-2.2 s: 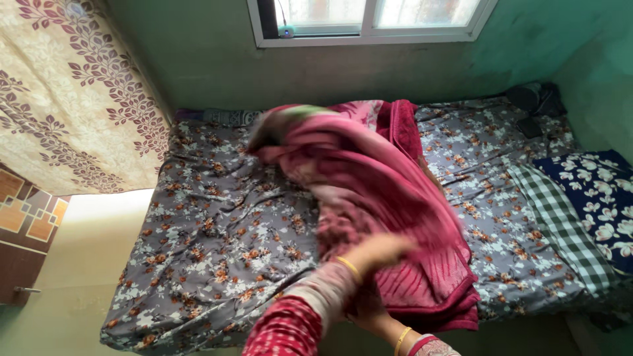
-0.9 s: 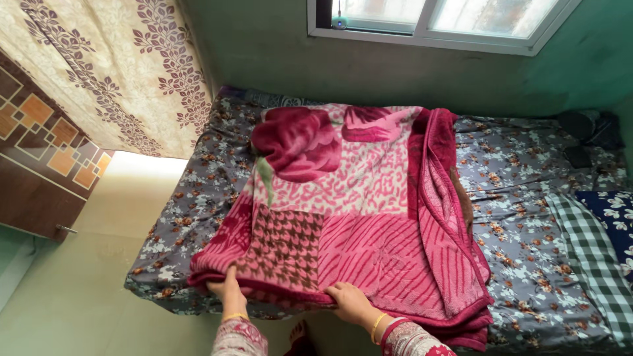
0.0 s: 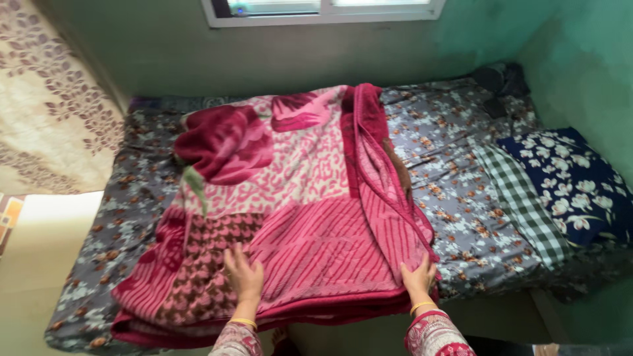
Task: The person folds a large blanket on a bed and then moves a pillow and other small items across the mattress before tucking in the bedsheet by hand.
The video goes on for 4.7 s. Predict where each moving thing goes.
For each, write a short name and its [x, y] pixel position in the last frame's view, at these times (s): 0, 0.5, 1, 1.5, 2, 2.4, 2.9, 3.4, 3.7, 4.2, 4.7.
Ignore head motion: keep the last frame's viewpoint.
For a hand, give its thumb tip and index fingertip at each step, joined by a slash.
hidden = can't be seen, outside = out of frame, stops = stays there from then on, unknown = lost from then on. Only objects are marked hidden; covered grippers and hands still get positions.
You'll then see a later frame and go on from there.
pink patterned blanket: [292, 203] [288, 196] [259, 192] [252, 189] [263, 191] [265, 189] [278, 179] [288, 181] [288, 181] [288, 181] [287, 174]
left hand: [253, 259]/[234, 242] [294, 254]/[285, 231] [281, 211]/[288, 214] [294, 226]/[296, 223] [294, 223]/[295, 220] [282, 200]/[303, 210] [275, 200]/[282, 206] [282, 175]/[286, 185] [296, 156]/[296, 164] [301, 145]/[300, 151] [321, 124]/[318, 129]
right hand: [395, 255]/[422, 241] [406, 240]/[447, 260] [302, 237]/[295, 219] [329, 220]/[339, 210] [343, 213]/[345, 209] [306, 228]/[307, 197] [417, 239]/[440, 239] [361, 198]/[372, 186] [359, 174]/[364, 161] [358, 127]/[359, 115] [357, 128]/[357, 115]

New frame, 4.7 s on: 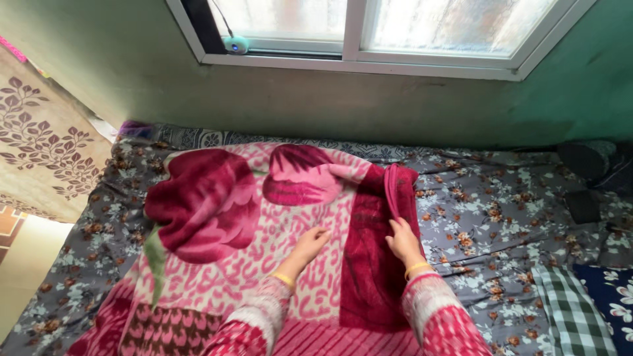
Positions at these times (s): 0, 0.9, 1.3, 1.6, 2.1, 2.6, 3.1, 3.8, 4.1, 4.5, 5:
pink patterned blanket: [282, 267] [284, 264] [293, 267] [301, 258] [302, 258] [295, 262] [297, 268] [260, 347] [260, 347] [260, 347] [249, 331]
left hand: [332, 229]/[330, 227] [349, 220]/[356, 209] [369, 198]/[365, 175] [345, 226]/[342, 217] [340, 235]/[337, 228] [338, 231]/[334, 225] [336, 237]/[333, 231] [290, 309]/[286, 299] [230, 341]/[227, 327] outside outside
right hand: [383, 236]/[388, 217] [389, 235]/[378, 224] [493, 163]/[505, 156] [422, 238]/[435, 228] [422, 235]/[444, 240] [424, 215]/[428, 204] [402, 240]/[407, 227] outside outside outside outside

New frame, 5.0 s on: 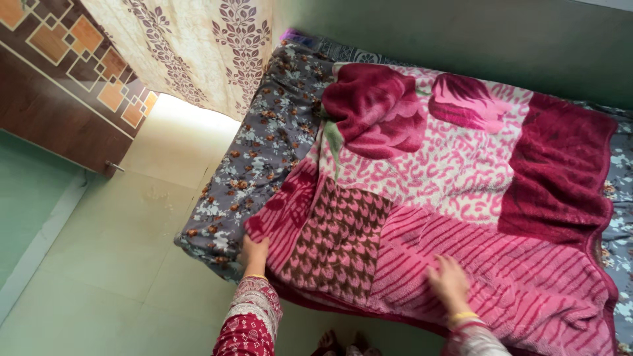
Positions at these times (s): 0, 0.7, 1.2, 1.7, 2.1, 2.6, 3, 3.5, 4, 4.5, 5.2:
pink patterned blanket: [440, 203] [403, 168] [396, 162] [384, 158] [405, 169] [407, 174] [396, 170] [364, 138] [364, 160] [368, 183] [382, 186]
left hand: [269, 237]/[248, 233] [285, 179]/[274, 172] [283, 144]/[293, 154] [299, 106]/[302, 100] [323, 151]/[329, 139] [314, 127]/[325, 142] [328, 84]/[323, 75] [270, 20]/[258, 1] [259, 141]/[246, 123] [249, 177]/[246, 162] [240, 186]/[249, 186]
right hand: [427, 264]/[437, 251] [292, 223]/[301, 182] [314, 188]/[318, 174] [266, 206]/[268, 185] [331, 146]/[349, 131] [329, 164]/[338, 147] [308, 165]/[315, 146] [261, 142]/[267, 122] [290, 198]/[300, 182] [324, 244]/[341, 235] [290, 256]/[262, 261]

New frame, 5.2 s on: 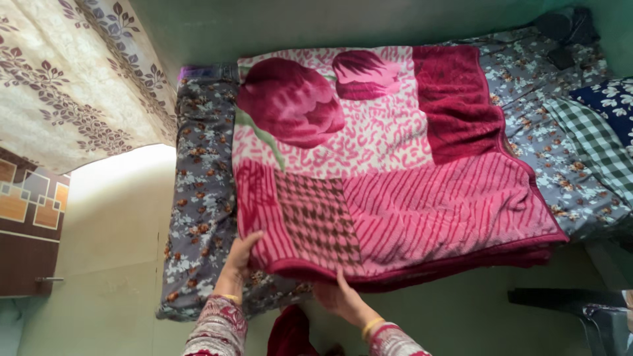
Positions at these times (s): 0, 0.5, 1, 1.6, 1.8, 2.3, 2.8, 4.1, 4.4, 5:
pink patterned blanket: [371, 166] [371, 167] [369, 173] [371, 175] [375, 172] [379, 173] [367, 156] [347, 127] [350, 131] [348, 137]
left hand: [260, 235]/[265, 231] [223, 227]/[227, 217] [208, 236]/[210, 221] [203, 255]/[203, 246] [214, 248]/[213, 239] [228, 255]/[227, 251] [196, 192]/[191, 186] [273, 177]/[249, 197] [272, 175]/[248, 196] [359, 150]/[350, 135]
right hand: [337, 267]/[314, 286] [451, 241]/[437, 237] [472, 244]/[471, 250] [505, 246]/[502, 247] [540, 237]/[536, 242] [551, 245]/[552, 246] [550, 177]/[571, 176] [463, 128]/[482, 107] [496, 100]/[509, 98] [472, 134]/[464, 127]

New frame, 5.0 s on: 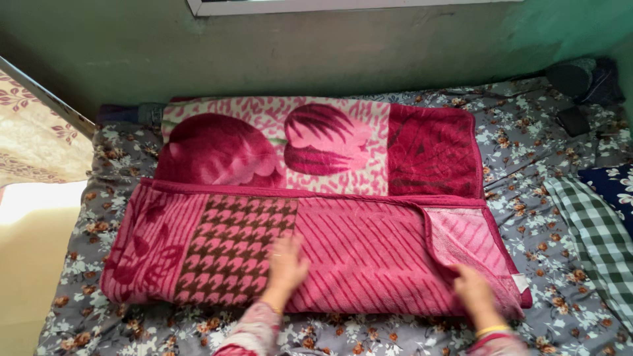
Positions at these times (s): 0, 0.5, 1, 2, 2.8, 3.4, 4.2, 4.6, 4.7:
pink patterned blanket: [316, 206] [308, 202] [297, 201] [292, 198] [332, 202] [318, 198] [344, 169] [336, 155] [336, 155]
left hand: [303, 257]/[297, 233] [323, 265]/[316, 237] [314, 266]/[310, 236] [303, 263]/[301, 236] [217, 263]/[181, 259] [174, 269]/[162, 266] [216, 127]/[197, 120] [315, 182]/[309, 155] [316, 181]/[311, 155]
right hand: [459, 273]/[451, 258] [427, 288]/[425, 269] [513, 292]/[528, 300] [444, 267]/[456, 261] [421, 288]/[445, 296] [464, 272]/[461, 271] [488, 173]/[507, 170] [348, 184]/[353, 163] [339, 184]/[343, 163]

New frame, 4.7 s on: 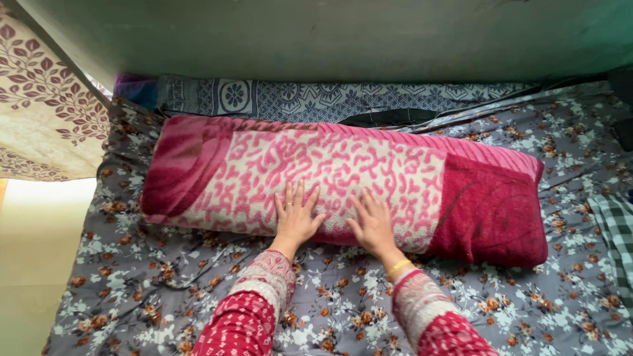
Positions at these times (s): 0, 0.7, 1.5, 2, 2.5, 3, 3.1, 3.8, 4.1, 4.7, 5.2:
pink patterned blanket: [344, 188] [338, 198] [348, 186] [265, 158] [281, 160] [258, 170] [254, 169] [269, 186] [259, 184] [296, 201] [295, 211]
left hand: [324, 215]/[317, 185] [298, 183]/[281, 162] [369, 235]/[371, 214] [241, 217]/[254, 203] [219, 188]/[196, 189] [173, 221]/[145, 222] [199, 203]/[176, 192] [186, 191]/[167, 190] [177, 189]/[168, 186] [214, 192]/[199, 184] [202, 201]/[217, 212]
right hand: [350, 220]/[353, 195] [496, 227]/[528, 240] [456, 204]/[467, 187] [241, 225]/[216, 198] [282, 211]/[271, 191] [262, 209]/[256, 183] [262, 210]/[256, 184] [356, 172]/[356, 170] [351, 176]/[336, 186] [366, 185]/[351, 194] [381, 195]/[364, 203]

